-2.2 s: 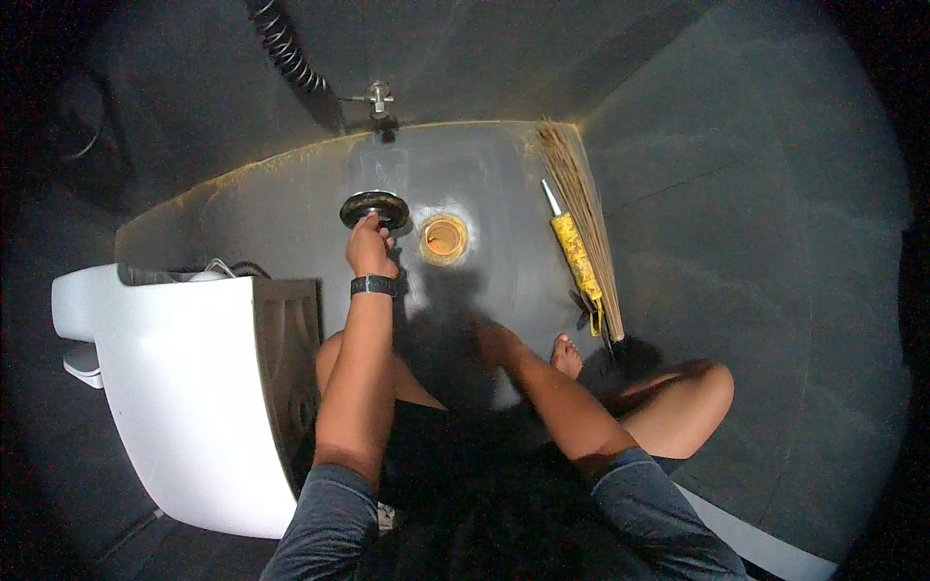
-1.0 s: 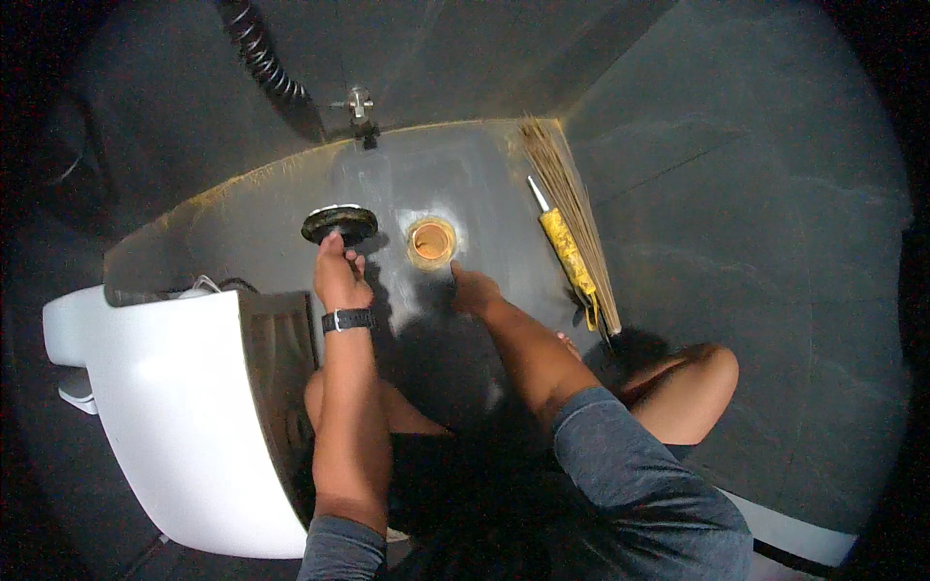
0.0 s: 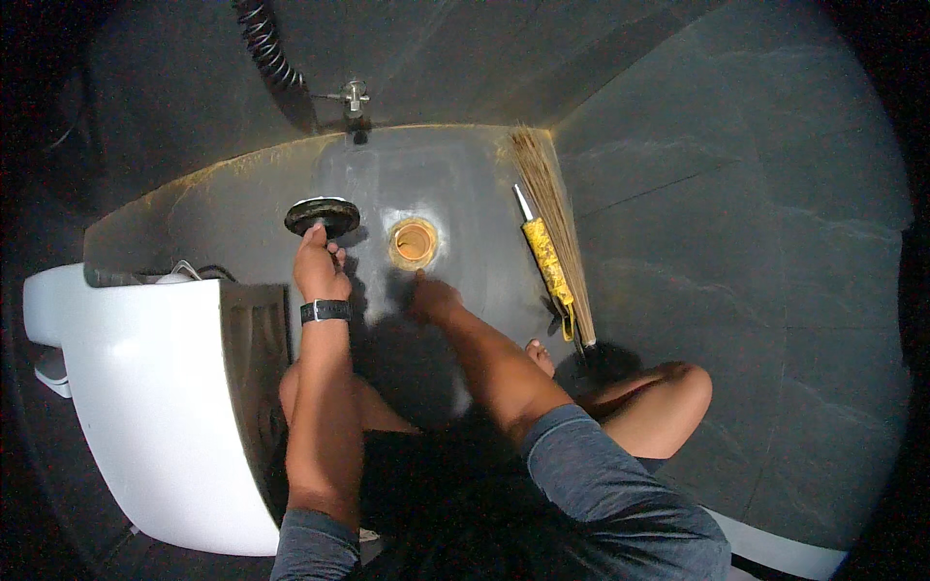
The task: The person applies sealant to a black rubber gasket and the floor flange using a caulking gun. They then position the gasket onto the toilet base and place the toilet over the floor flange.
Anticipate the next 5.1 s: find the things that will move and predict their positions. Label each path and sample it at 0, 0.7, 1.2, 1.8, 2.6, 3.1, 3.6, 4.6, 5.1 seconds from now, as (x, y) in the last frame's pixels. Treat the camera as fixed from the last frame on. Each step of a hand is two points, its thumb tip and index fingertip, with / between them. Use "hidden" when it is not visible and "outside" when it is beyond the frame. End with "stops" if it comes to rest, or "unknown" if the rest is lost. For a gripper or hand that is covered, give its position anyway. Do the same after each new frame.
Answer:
black rubber gasket ring: (323, 216) (343, 216) (363, 215) (346, 212) (364, 218) (404, 190) (392, 174) (346, 304) (320, 224)
left hand: (316, 227)/(321, 221) (335, 226)/(340, 221) (353, 212)/(364, 214) (338, 216)/(346, 216) (354, 227)/(355, 221) (387, 214)/(392, 203) (385, 213)/(385, 193) (334, 326)/(346, 326) (310, 282)/(301, 249)
right hand: (412, 310)/(418, 270) (444, 369)/(443, 363) (467, 379)/(470, 372) (475, 390)/(476, 370) (486, 400)/(481, 378) (498, 396)/(497, 369) (603, 262)/(601, 240) (591, 311)/(592, 319) (416, 280)/(403, 287)

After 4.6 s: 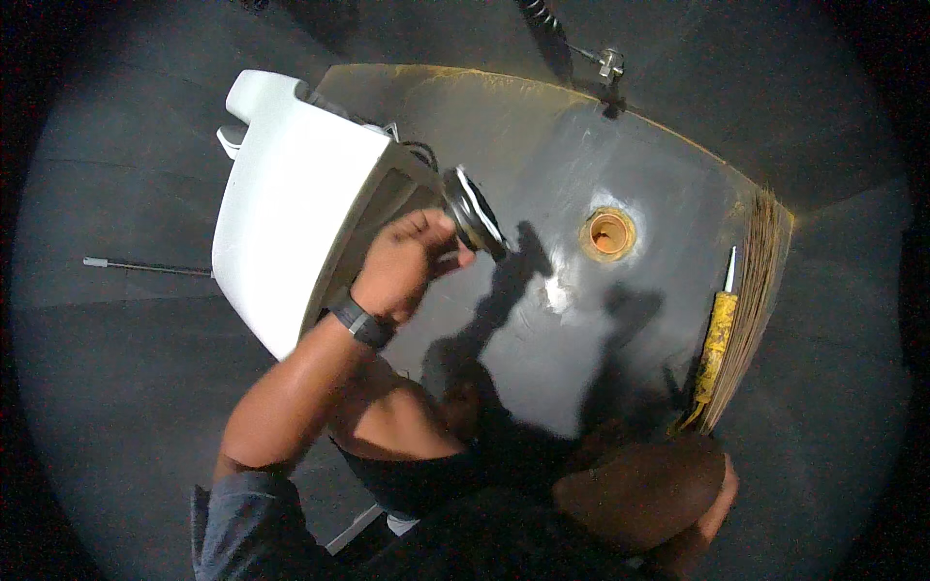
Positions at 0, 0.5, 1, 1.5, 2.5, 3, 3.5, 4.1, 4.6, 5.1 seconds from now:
black rubber gasket ring: (474, 214) (474, 121) (444, 165) (452, 254) (402, 298) (388, 287) (384, 284) (383, 282) (376, 281) (373, 277)
left hand: (447, 222)/(460, 231) (432, 162)/(448, 134) (409, 202)/(411, 185) (435, 284)/(441, 269) (406, 325)/(416, 315) (392, 319)/(401, 306) (386, 314)/(395, 298) (385, 317)/(400, 303) (371, 308)/(392, 296) (371, 304)/(390, 291)
right hand: (704, 436)/(699, 445) (538, 232)/(529, 234) (493, 199)/(477, 181) (482, 275)/(467, 262) (407, 311)/(409, 312) (391, 302)/(393, 303) (385, 294)/(387, 298) (381, 291)/(383, 297) (379, 292)/(400, 287) (374, 306)/(399, 278)

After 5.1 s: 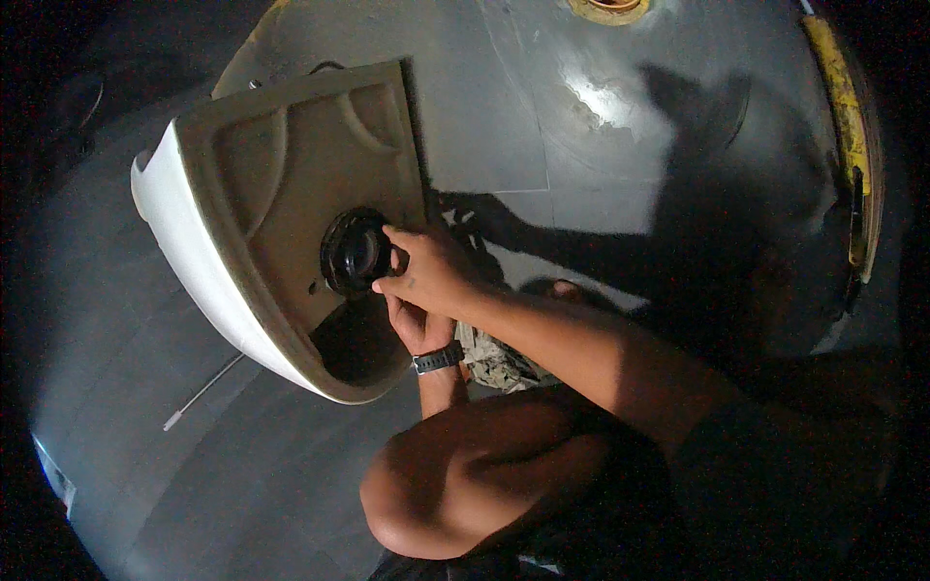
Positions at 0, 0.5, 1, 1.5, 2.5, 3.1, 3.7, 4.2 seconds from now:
left hand: (382, 281)/(395, 248) (388, 282)/(401, 256) (399, 358)/(401, 358) (244, 348)/(220, 308) (246, 380)/(223, 331) (254, 371)/(228, 321) (242, 361)/(228, 312) (248, 357)/(228, 311)
right hand: (377, 286)/(388, 229) (370, 290)/(384, 229) (370, 289)/(386, 233) (374, 292)/(390, 235) (385, 304)/(382, 240) (384, 311)/(388, 232) (366, 293)/(392, 234) (361, 287)/(379, 243)

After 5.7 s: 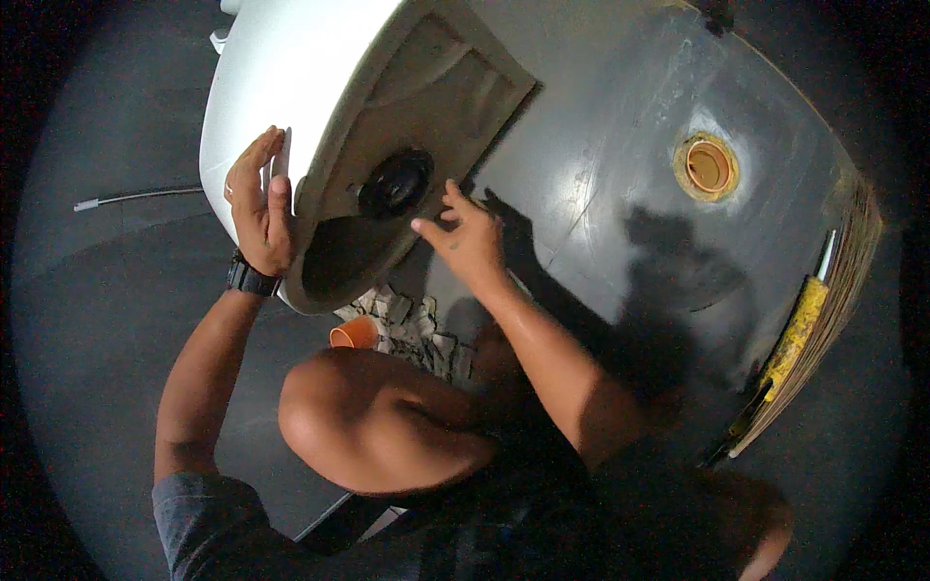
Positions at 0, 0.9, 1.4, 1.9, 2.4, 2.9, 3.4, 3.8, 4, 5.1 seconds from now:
yellow caulking gun with sealant tube: (790, 334) (790, 334) (790, 334) (790, 334) (790, 334) (786, 337) (786, 300) (793, 248) stops
left hand: (277, 174)/(272, 134) (281, 176)/(277, 135) (286, 180)/(272, 135) (321, 138)/(290, 70) (773, 300)/(749, 287) (741, 300)/(720, 304) (773, 231)/(764, 265) (776, 187)/(776, 208) (775, 178)/(782, 200) (778, 184)/(788, 214)
right hand: (421, 223)/(456, 186) (399, 220)/(425, 175) (388, 218)/(415, 171) (728, 240)/(746, 233) (732, 425)/(708, 435) (743, 395)/(722, 368) (738, 389)/(729, 374) (783, 363)/(798, 345) (792, 360)/(810, 333) (802, 360)/(817, 346)

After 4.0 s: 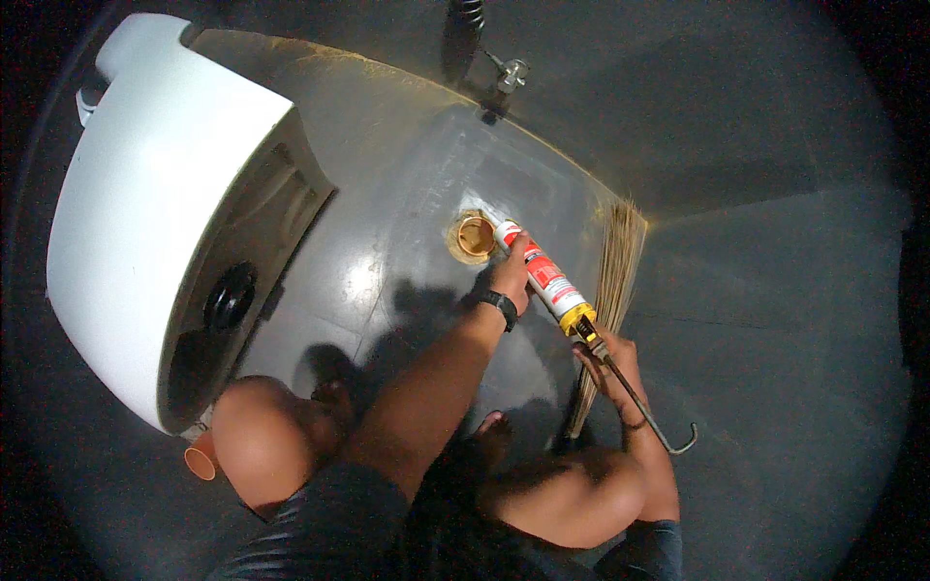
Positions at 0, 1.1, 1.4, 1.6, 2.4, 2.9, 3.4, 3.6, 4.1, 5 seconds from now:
yellow caulking gun with sealant tube: (546, 279) (550, 280) (548, 279) (549, 285) (597, 285) (599, 289) (591, 284) (586, 282) (611, 279) (613, 287)
left hand: (524, 235)/(533, 248) (527, 238)/(540, 256) (529, 238)/(538, 254) (529, 243)/(538, 259) (466, 218)/(481, 217) (483, 207)/(491, 217) (487, 220)/(487, 223) (485, 223)/(485, 228) (471, 227)/(464, 229) (483, 249)/(449, 200)
right hand: (575, 352)/(582, 329) (582, 348)/(592, 334) (581, 348)/(589, 336) (583, 348)/(593, 338) (666, 350)/(634, 352) (667, 358)/(633, 359) (660, 357)/(632, 356) (657, 355)/(636, 356) (645, 363)/(644, 369) (613, 384)/(612, 379)

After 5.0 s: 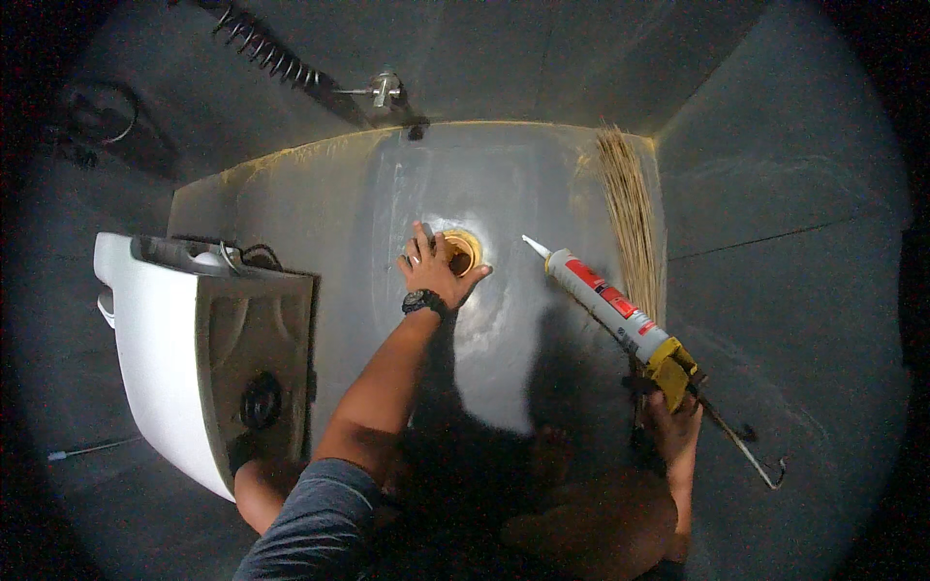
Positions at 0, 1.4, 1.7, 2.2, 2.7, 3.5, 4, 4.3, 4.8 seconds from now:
yellow caulking gun with sealant tube: (609, 308) (580, 310) (586, 314) (597, 313) (594, 307) stops
left hand: (487, 271)/(436, 233) (494, 274)/(542, 279) (541, 264)/(564, 283) (553, 267)/(565, 283) (551, 263)/(564, 276) (548, 255)/(559, 274) (551, 255)/(561, 273) (557, 255)/(566, 274) (560, 256)/(572, 275)
right hand: (652, 396)/(657, 383) (633, 389)/(643, 370) (647, 403)/(655, 380) (657, 397)/(664, 376) (652, 382)/(654, 370) (645, 369)/(644, 365) (641, 371)/(645, 364) stops

